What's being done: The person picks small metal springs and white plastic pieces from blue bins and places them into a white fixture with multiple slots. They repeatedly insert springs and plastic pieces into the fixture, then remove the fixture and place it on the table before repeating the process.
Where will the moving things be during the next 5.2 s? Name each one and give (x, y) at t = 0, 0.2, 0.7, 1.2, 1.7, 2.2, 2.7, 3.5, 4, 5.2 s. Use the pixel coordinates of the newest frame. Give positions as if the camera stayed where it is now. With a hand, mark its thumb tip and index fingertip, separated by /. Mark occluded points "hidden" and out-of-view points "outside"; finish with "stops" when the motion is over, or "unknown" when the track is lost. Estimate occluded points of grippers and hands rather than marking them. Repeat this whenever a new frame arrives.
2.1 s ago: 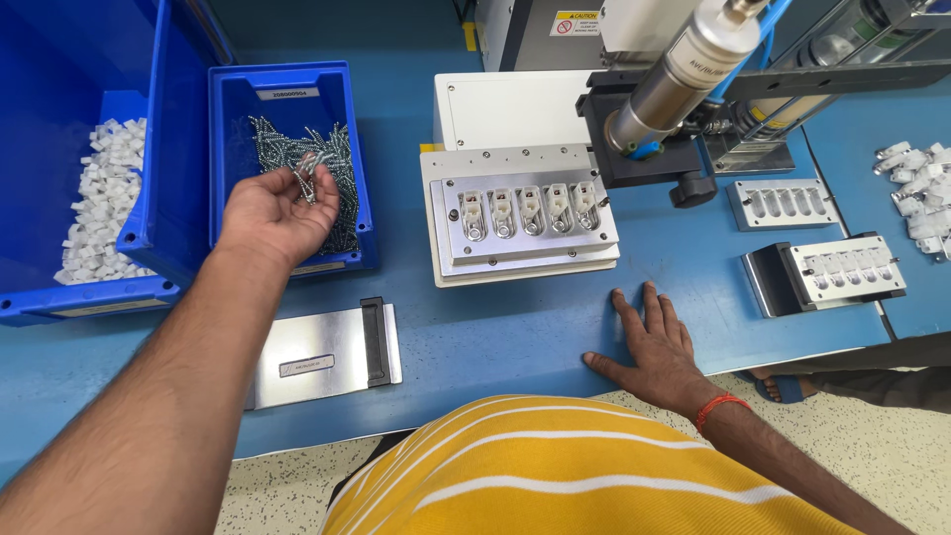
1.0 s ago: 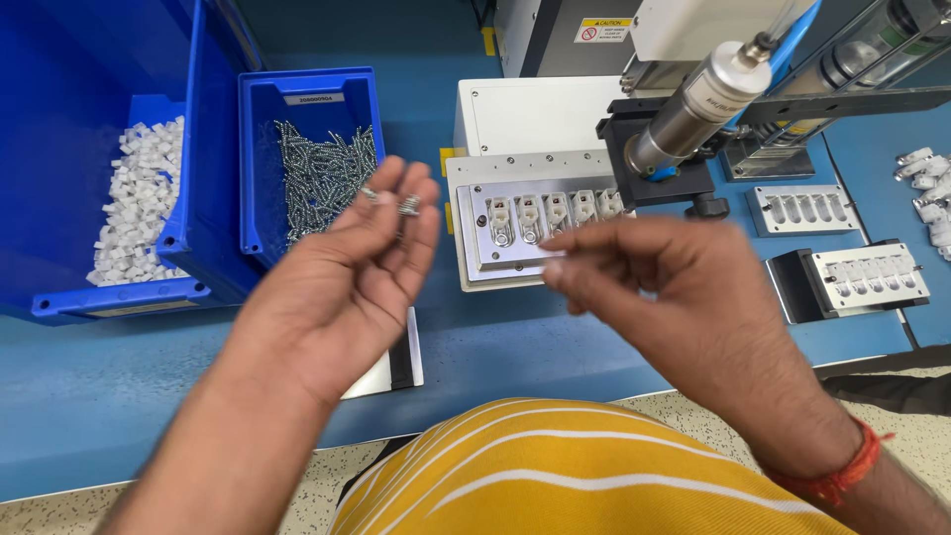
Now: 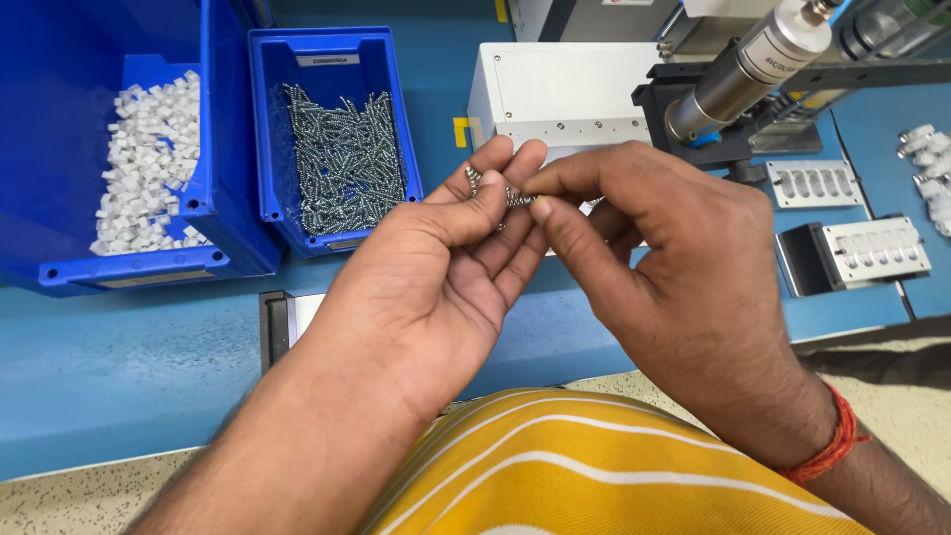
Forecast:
bunch of small metal springs: (490, 190) (488, 183) (518, 223) (555, 279) (585, 259) (643, 211) (653, 148) (636, 219) (647, 218) (651, 225)
small metal spring: (522, 199) (515, 220) (792, 95) (690, 136) hidden hidden hidden hidden hidden hidden
small metal spring: hidden hidden hidden hidden hidden hidden (684, 163) (716, 118) (739, 137) hidden
left hand: (490, 178)/(507, 149) (482, 171)/(495, 142) (514, 199)/(513, 179) (542, 243)/(558, 237) (584, 245)/(580, 221) (643, 200)/(630, 177) (674, 159)/(651, 136) (638, 199)/(636, 198) (659, 210)/(654, 207) (656, 210)/(656, 210)
right hand: (543, 209)/(547, 184) (550, 229)/(545, 192) (813, 127)/(805, 100) (710, 134)/(708, 118) (684, 149)/(680, 131) (736, 194)/(724, 163) (717, 177)/(688, 183) (747, 117)/(750, 104) (774, 134)/(768, 110) (680, 152)/(679, 134)

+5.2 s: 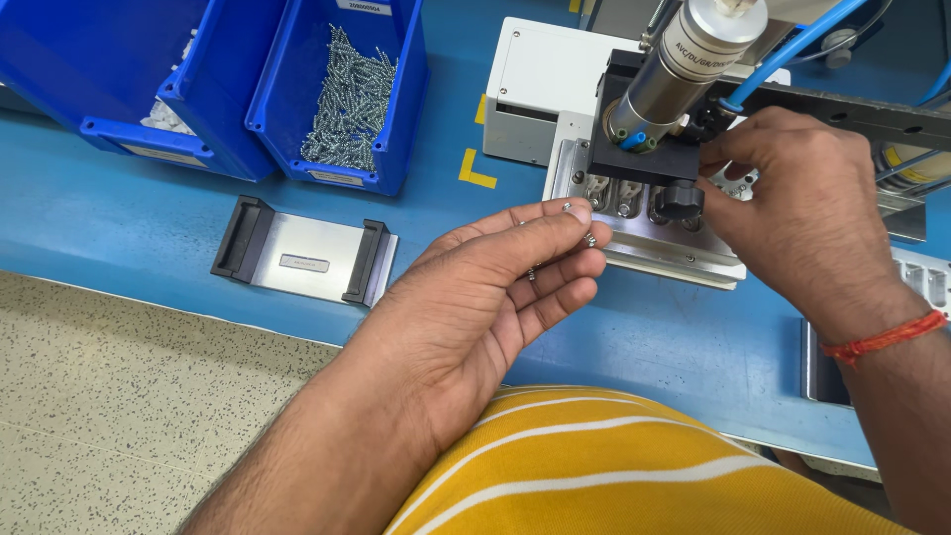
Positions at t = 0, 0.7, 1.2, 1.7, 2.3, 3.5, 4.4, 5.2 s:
bunch of small metal springs: (574, 230) (576, 233) (486, 244) hidden hidden hidden (444, 203) (522, 195)
left hand: (573, 213)/(592, 219) (572, 219)/(590, 224) (493, 206)/(513, 209) (545, 160)/(523, 156) (567, 196)/(546, 168) (460, 146)/(477, 151) (446, 192)/(457, 182) (514, 196)/(533, 170)
right hand: (704, 187)/(709, 167) (679, 193)/(705, 181) (606, 188)/(615, 165) (573, 166)/(574, 142) (579, 176)/(582, 161) (668, 144)/(659, 138) (605, 189)/(622, 170) (548, 213)/(545, 191)

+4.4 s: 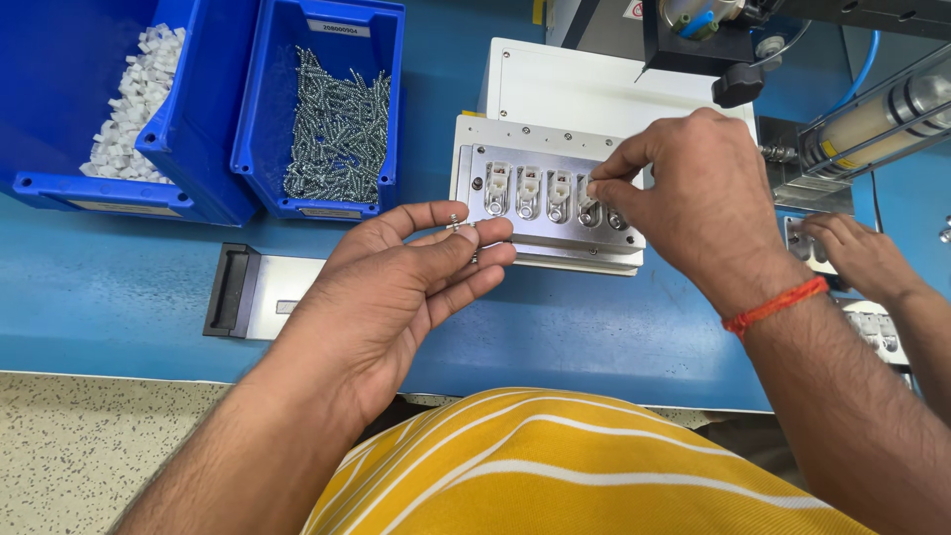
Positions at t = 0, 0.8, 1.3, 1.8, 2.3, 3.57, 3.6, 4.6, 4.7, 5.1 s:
bunch of small metal springs: (461, 232) (545, 217) (460, 209) (525, 222) (531, 195) (454, 203) (456, 201) (462, 204) (463, 203) (489, 199)
left hand: (468, 222)/(466, 207) (543, 221)/(548, 191) (471, 224)/(483, 213) (530, 243)/(503, 181) (531, 207)/(504, 157) (452, 222)/(438, 176) (452, 222)/(438, 177) (455, 226)/(441, 174) (457, 225)/(443, 176) (484, 217)/(466, 168)
right hand: (597, 197)/(611, 178) (577, 234)/(570, 212) (584, 187)/(589, 174) (561, 209)/(558, 191) (563, 190)/(565, 192) (552, 176)/(557, 155) (554, 177)/(557, 156) (557, 179)/(565, 158) (555, 184)/(563, 163) (541, 184)/(546, 158)

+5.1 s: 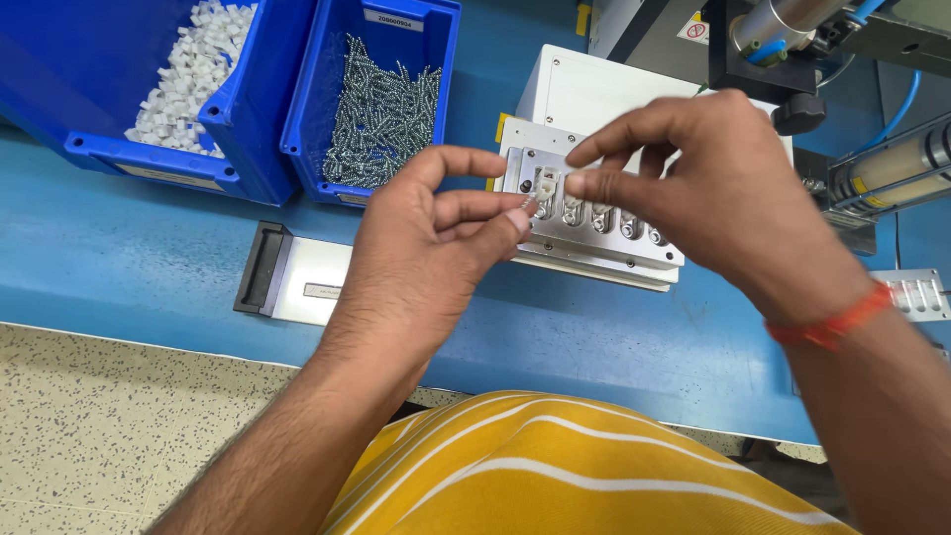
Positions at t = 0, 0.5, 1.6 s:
small metal spring: (528, 202) (574, 163) (546, 185)
left hand: (523, 219)/(507, 170) (521, 185)/(497, 133) (302, 153)/(293, 135)
right hand: (576, 192)/(583, 167) (590, 181)/(598, 160) (560, 192)/(557, 167)

